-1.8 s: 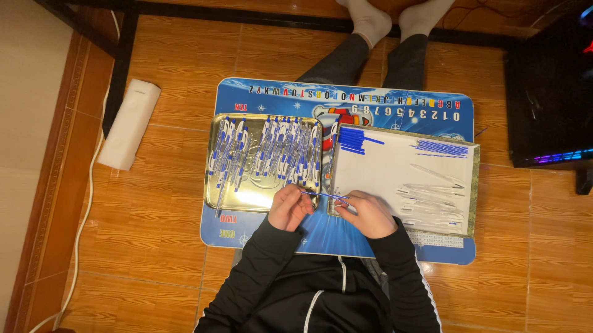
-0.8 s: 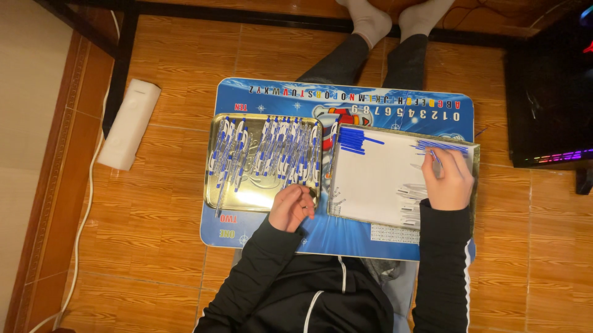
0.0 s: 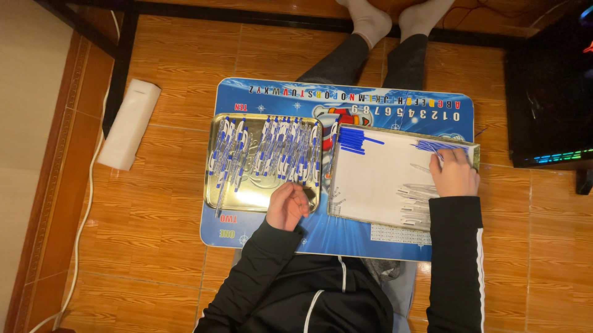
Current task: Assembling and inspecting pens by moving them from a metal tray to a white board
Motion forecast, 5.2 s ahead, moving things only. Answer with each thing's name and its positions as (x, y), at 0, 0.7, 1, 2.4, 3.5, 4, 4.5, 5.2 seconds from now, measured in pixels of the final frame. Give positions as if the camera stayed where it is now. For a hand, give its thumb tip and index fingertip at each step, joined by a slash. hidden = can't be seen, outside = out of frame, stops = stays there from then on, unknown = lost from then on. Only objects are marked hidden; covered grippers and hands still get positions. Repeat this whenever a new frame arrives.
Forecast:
thin blue refill rod: (439, 158) (447, 172) (445, 173) (430, 178) (393, 212) (379, 224) (381, 218) (365, 222)
clear pen with white clip: hidden hidden hidden (290, 154) (325, 183) (320, 201) (317, 200) (322, 209)
blue pen plunger: hidden hidden hidden hidden hidden (290, 193) (292, 183) (316, 203)
left hand: (289, 187)/(299, 188) (268, 170)/(261, 159) (267, 172)/(257, 157) (283, 174)/(278, 163) (291, 200)/(296, 195) (297, 202)/(293, 188) (308, 195)/(311, 185) (331, 216)/(326, 204)
right hand: (435, 159)/(442, 157) (438, 170)/(441, 167) (438, 170)/(437, 168) (423, 175)/(421, 172) (374, 196)/(365, 178) (344, 211)/(342, 205) (368, 207)/(350, 194) (342, 210)/(329, 208)

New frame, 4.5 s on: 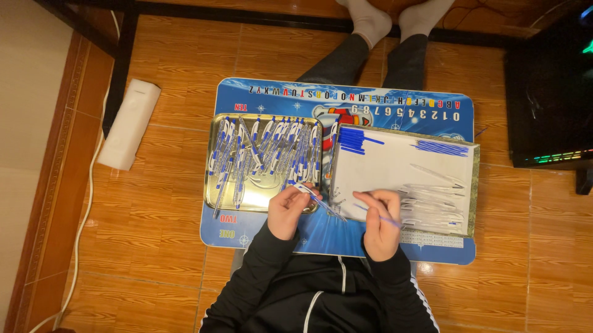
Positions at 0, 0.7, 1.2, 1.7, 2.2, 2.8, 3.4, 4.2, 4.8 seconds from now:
thin blue refill rod: (382, 217) (365, 221) (358, 213) (414, 209) (346, 148) (342, 144) (346, 188) (376, 202) (456, 203)
clear pen with white clip: (318, 200) (323, 208) (331, 210) (331, 210) (326, 207) (326, 206) (314, 198) (347, 197) (428, 189)
blue pen plunger: (293, 182) (316, 203) (338, 205) (371, 191) (351, 142) (351, 142) (352, 145) hidden hidden
left hand: (308, 195)/(311, 185) (331, 216)/(327, 204) (335, 218)/(332, 205) (327, 212)/(332, 215) (321, 209)/(331, 212) (321, 208)/(329, 211) (302, 191)/(306, 182) (325, 211)/(328, 203) (319, 206)/(325, 202)
right hand: (369, 207)/(350, 193) (342, 210)/(330, 207) (343, 206)/(335, 197) (384, 192)/(377, 190) (348, 151)/(347, 147) (347, 150)/(350, 147) (335, 188)/(335, 183) (350, 200)/(348, 192) (424, 192)/(432, 202)

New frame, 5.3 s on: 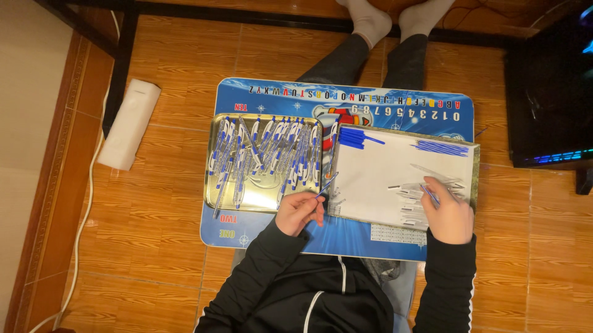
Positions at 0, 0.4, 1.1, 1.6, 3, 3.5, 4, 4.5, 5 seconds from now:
thin blue refill rod: (432, 196) (424, 200) (404, 200) (347, 205) (434, 150) (439, 150) (438, 156) (434, 158) (429, 168)
blue ink refill: (327, 186) (326, 185) (347, 199) (330, 185) (436, 147) (436, 149) hidden hidden hidden
left hand: (314, 200)/(321, 198) (314, 200)/(321, 198) (326, 210)/(330, 207) (315, 200)/(322, 198) (325, 208)/(335, 209) (320, 206)/(329, 206) (262, 168)/(254, 156) (262, 171)/(255, 160) (259, 168)/(251, 163)
right hand: (427, 193)/(427, 182) (418, 209)/(422, 200) (372, 195)/(364, 194) (341, 211)/(345, 209) (434, 149)/(435, 146) (434, 151)/(441, 148) (432, 154)/(441, 154) (430, 154)/(431, 155) (423, 160)/(420, 161)

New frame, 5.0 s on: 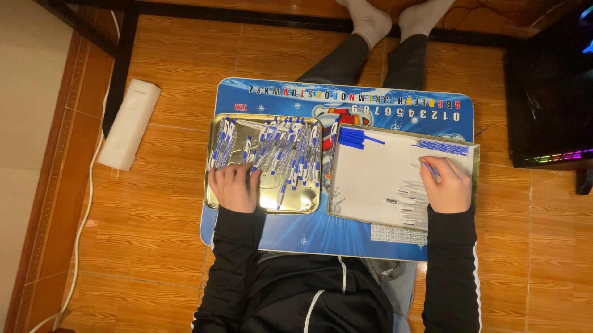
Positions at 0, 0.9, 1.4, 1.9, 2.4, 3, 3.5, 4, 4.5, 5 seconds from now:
thin blue refill rod: (430, 169) (396, 199) (372, 220) (345, 235) (361, 212) (360, 209) (399, 182) (345, 160) (352, 210) (393, 213)
clear pen with white clip: (266, 154) (354, 200) (320, 200) (321, 196) (328, 213) (332, 210) (334, 213) (336, 214) (321, 206) (354, 202)
blue pen plunger: hidden (370, 186) (315, 186) (308, 184) (318, 199) (340, 203) (366, 177) (350, 147) (351, 148) hidden
left hand: (260, 169)/(252, 164) (336, 218)/(337, 210) (320, 200)/(325, 197) (319, 200)/(323, 194) (330, 220)/(328, 207) (332, 221)/(330, 208) (330, 217)/(335, 215) (328, 220)/(333, 213) (318, 203)/(315, 187) (319, 199)/(325, 192)
right hand: (424, 162)/(420, 162) (360, 199)/(352, 196) (351, 206)/(339, 198) (328, 211)/(321, 201) (346, 208)/(333, 206) (339, 205)/(335, 197) (377, 174)/(372, 171) (338, 163)/(340, 152) (341, 209)/(331, 198) (366, 211)/(365, 200)

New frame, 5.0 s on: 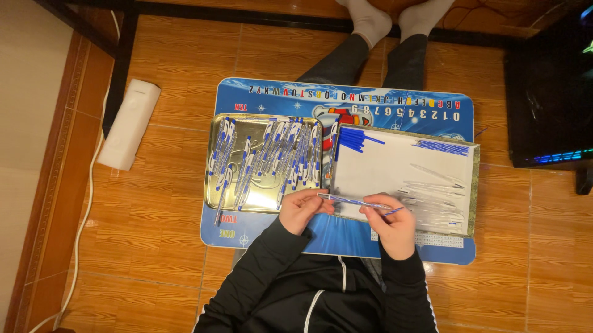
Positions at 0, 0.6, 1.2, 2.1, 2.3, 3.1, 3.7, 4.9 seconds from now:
thin blue refill rod: (393, 212) (478, 202) (468, 212) (389, 189) (358, 199) (419, 167) (451, 149) (431, 160)
clear pen with white clip: (354, 202) (450, 188) (436, 209) hidden hidden hidden hidden hidden
blue ink refill: hidden (343, 190) (339, 189) (346, 192) (341, 190) (426, 157) (438, 146) hidden
left hand: (319, 198)/(325, 191) (314, 197)/(322, 193) (311, 197)/(321, 194) (315, 198)/(324, 196) (313, 196)/(323, 195) (320, 200)/(330, 197) (318, 199)/(328, 196) (262, 161)/(255, 151)
right hand: (366, 210)/(365, 199) (447, 186)/(436, 179) (458, 207)/(458, 206) (377, 187)/(370, 183) (348, 198)/(347, 195) (408, 160)/(404, 156) (448, 152)/(452, 145) (423, 164)/(416, 161)

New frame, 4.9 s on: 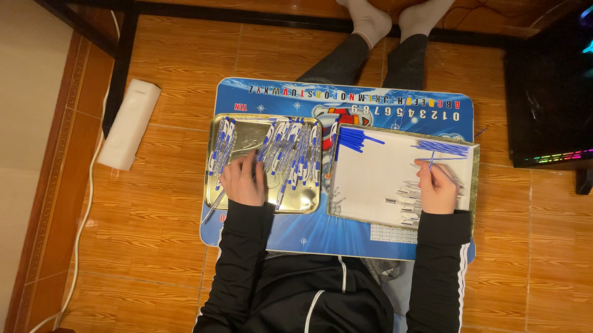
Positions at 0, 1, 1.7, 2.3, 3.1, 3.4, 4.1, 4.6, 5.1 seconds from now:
thin blue refill rod: (432, 161) (443, 168) (349, 223) (342, 229) (376, 218) (361, 225) (374, 175) (344, 156) (376, 197)
clear pen with white clip: hidden (320, 160) (328, 193) (324, 185) (333, 206) (340, 209) (325, 204) (324, 202) (325, 193)
blue pen plunger: hidden (322, 140) (328, 170) (313, 172) (331, 187) (348, 207) (359, 161) (350, 149) (354, 151)
left hand: (262, 162)/(255, 152) (320, 185)/(309, 145) (326, 192)/(329, 182) (320, 187)/(317, 183) (337, 208)/(336, 193) (342, 218)/(342, 204) (327, 201)/(336, 206) (324, 198)/(333, 202) (309, 179)/(311, 171)
right hand: (423, 166)/(417, 162) (434, 167)/(420, 165) (334, 198)/(328, 188) (329, 205)/(327, 192) (364, 208)/(354, 195) (345, 209)/(343, 198) (363, 173)/(366, 168) (338, 156)/(339, 148) (357, 187)/(342, 180)

